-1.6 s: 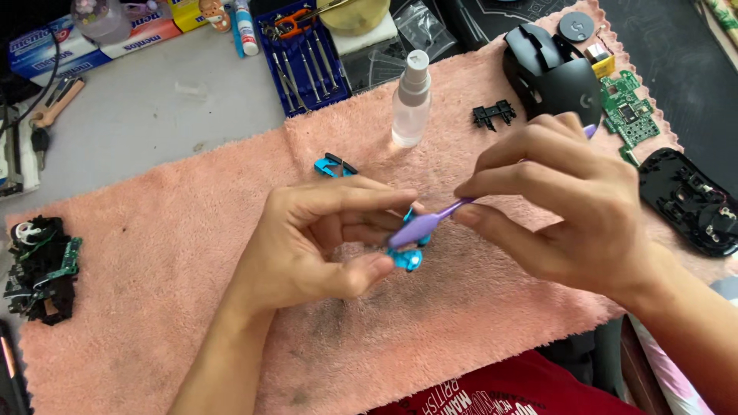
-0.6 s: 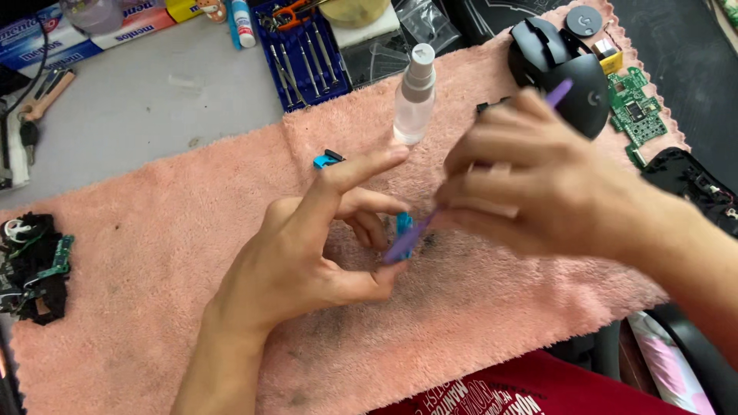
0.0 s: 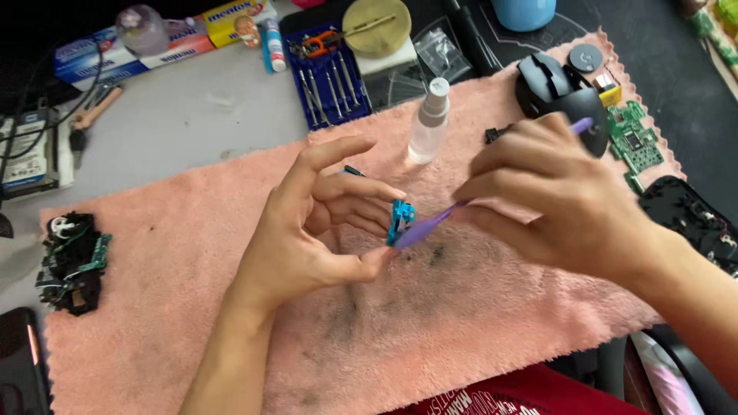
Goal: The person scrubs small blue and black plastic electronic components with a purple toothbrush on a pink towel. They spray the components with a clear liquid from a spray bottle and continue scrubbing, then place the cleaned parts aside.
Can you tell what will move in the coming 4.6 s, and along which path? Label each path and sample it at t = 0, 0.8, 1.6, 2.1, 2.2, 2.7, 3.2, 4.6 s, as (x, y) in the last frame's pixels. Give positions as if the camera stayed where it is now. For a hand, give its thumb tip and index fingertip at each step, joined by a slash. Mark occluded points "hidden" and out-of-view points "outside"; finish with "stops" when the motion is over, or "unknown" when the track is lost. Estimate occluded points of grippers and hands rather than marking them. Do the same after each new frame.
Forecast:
purple toothbrush: (484, 189) (492, 225) stops
blue and black plastic bracket: (400, 222) (281, 128) (340, 176) (372, 220) (374, 217) (361, 219) (361, 212) (342, 204)
blue and black plastic bracket: (354, 172) (354, 172) (395, 198) (392, 201) (396, 202) (397, 208) (402, 206) (406, 202)
left hand: (391, 257)/(374, 146) (279, 146)/(213, 82) (344, 202)/(334, 147) (384, 259)/(373, 179) (404, 268)/(385, 185) (369, 246)/(366, 194) (358, 245)/(366, 174) (342, 235)/(350, 179)
right hand: (447, 218)/(461, 205) (384, 220)/(376, 204) (389, 214)/(381, 195) (394, 213)/(380, 198) (398, 215)/(379, 196) (401, 227)/(383, 197) (409, 225)/(389, 188) (403, 158)/(423, 77)

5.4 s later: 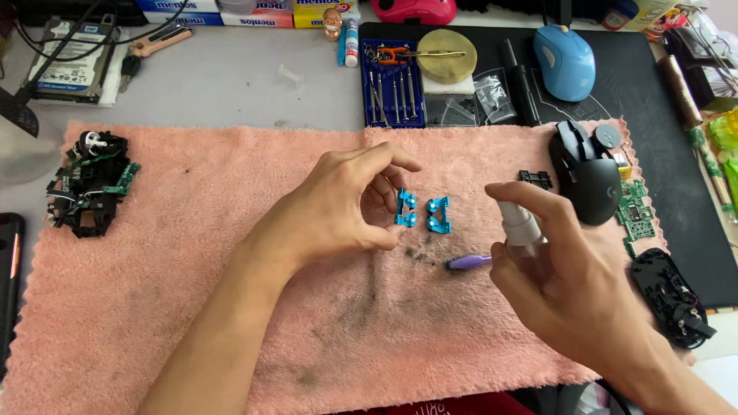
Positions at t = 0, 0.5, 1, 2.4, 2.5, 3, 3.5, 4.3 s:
purple toothbrush: (507, 256) (507, 256) (507, 256) (505, 251) (510, 242) (496, 253) (506, 241) (506, 243)
clear spray bottle: (525, 240) (528, 238) (539, 114) (515, 141) stops
blue and black plastic bracket: (406, 209) (405, 209) (406, 209) (429, 289) (428, 289) (432, 287) (434, 287) (445, 287)
left hand: (395, 242)/(419, 178) (395, 243)/(418, 178) (393, 238)/(419, 177) (416, 321)/(442, 249) (418, 324)/(443, 249) (415, 318)/(443, 246) (423, 317)/(446, 250) (426, 306)/(459, 247)
right hand: (501, 255)/(494, 193) (501, 244)/(499, 196) (512, 118)/(542, 90) (508, 266)/(474, 267) (525, 263)/(479, 254) (504, 269)/(465, 269) (526, 260)/(468, 256) (473, 271)/(466, 258)

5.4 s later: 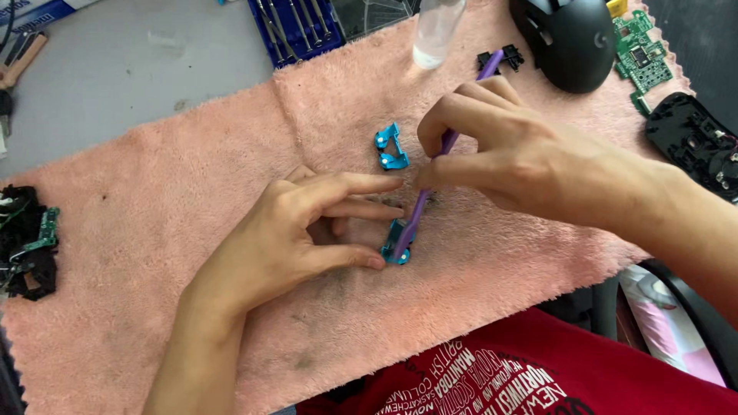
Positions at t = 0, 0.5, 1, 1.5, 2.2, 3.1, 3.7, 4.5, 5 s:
purple toothbrush: (445, 150) (441, 157) (478, 121) (481, 116) (484, 142) (491, 144) (493, 176) (489, 189) (490, 191)
blue and black plastic bracket: (397, 242) (399, 243) (397, 244) (395, 234) (383, 224) stops
left hand: (382, 268)/(399, 185) (383, 272)/(404, 179) (386, 275)/(399, 180) (379, 271)/(399, 189) (374, 254)/(380, 159) (372, 257)/(378, 152) (383, 258)/(378, 153) (379, 261)/(376, 164) (381, 261)/(380, 173)
right hand: (456, 145)/(418, 182) (467, 156)/(423, 188) (470, 125)/(438, 157) (463, 134)/(443, 154) (475, 148)/(447, 166) (468, 163)/(447, 167) (468, 197)/(457, 192) (475, 206)/(448, 209) (473, 202)/(443, 201)

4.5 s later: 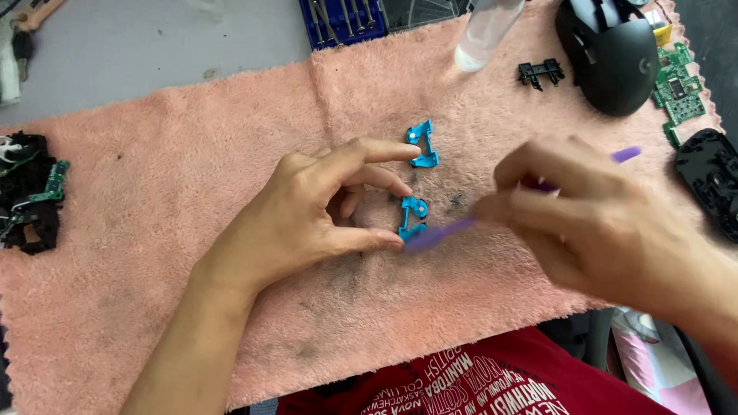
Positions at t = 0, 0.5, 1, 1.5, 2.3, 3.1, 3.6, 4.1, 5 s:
purple toothbrush: (521, 198) (522, 200) (537, 185) (540, 181) (516, 174) (567, 177) (572, 165) (540, 166) (503, 144)
blue and black plastic bracket: (413, 219) (413, 218) (414, 219) (414, 219) (100, 154) (103, 164) stops
blue and black plastic bracket: (422, 144) (422, 144) (422, 144) (422, 144) (422, 144) (422, 144) (414, 158) (424, 190) (424, 217)
left hand: (402, 255)/(416, 158) (403, 256)/(419, 167) (404, 249)/(420, 169) (404, 251)/(424, 159) (86, 185)/(55, 118) (429, 199)/(419, 110) (428, 198)/(452, 78) (430, 237)/(444, 107) (431, 267)/(467, 134)
right hand: (504, 213)/(476, 213) (502, 209)/(472, 204) (511, 191)/(487, 184) (520, 193)/(492, 177) (510, 178)/(500, 166) (556, 172)/(548, 161) (558, 161)/(554, 150) (527, 170)/(521, 159) (491, 159)/(477, 160)

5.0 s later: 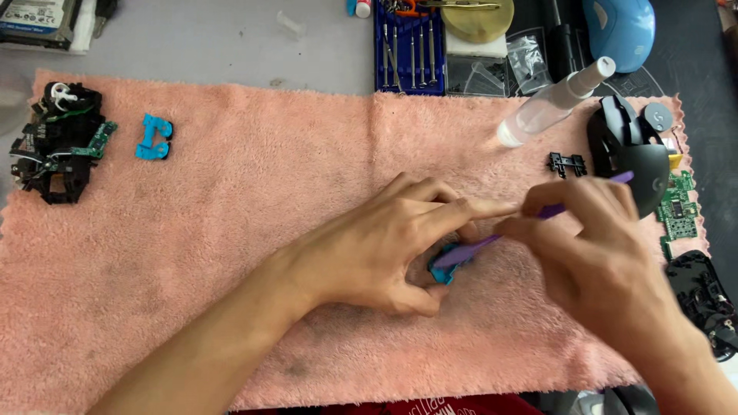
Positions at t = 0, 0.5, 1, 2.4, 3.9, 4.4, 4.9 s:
purple toothbrush: (533, 219) (535, 220) (539, 207) (545, 237) (542, 237) (552, 234) (540, 223)
blue and black plastic bracket: (445, 264) (446, 262) (449, 262) (437, 231) (443, 235) stops
left hand: (443, 312)/(509, 204) (448, 309)/(510, 190) (449, 303)/(508, 189) (406, 256)/(458, 215) (424, 268)/(473, 170) stops
right hand: (518, 228)/(506, 226) (531, 229)/(502, 231) (563, 225)/(503, 227) (536, 246)/(512, 227) (514, 243)/(501, 234) (531, 238)/(509, 230) (533, 239)/(503, 229)

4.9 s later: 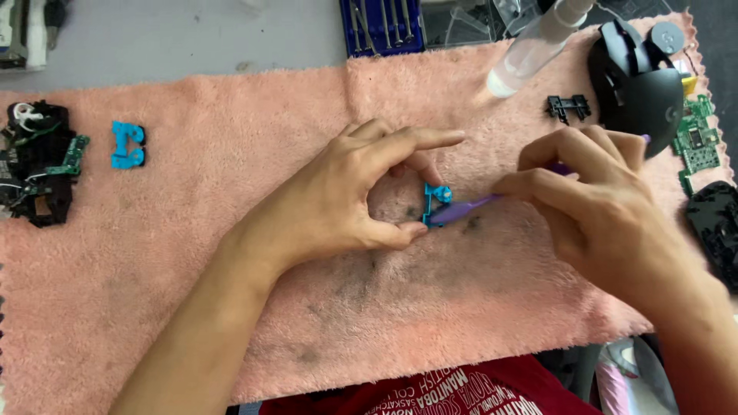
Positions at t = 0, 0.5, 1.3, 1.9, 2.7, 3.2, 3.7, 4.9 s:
purple toothbrush: (539, 179) (555, 159) (548, 165) (537, 169) (547, 195) stops
blue and black plastic bracket: (436, 205) (433, 205) (432, 206) (428, 207) (193, 141) (78, 150) (141, 136) (125, 138)
left hand: (419, 242)/(462, 131) (414, 242)/(458, 132) (421, 242)/(449, 118) (426, 252)/(450, 122) (222, 181)/(181, 21) (107, 173)/(27, 33) (140, 164)/(108, 40) (111, 170)/(115, 52)
right hand: (533, 196)/(499, 190) (528, 171)/(508, 165) (556, 183)/(504, 173) (527, 189)/(494, 180) (529, 202)/(507, 186) stops

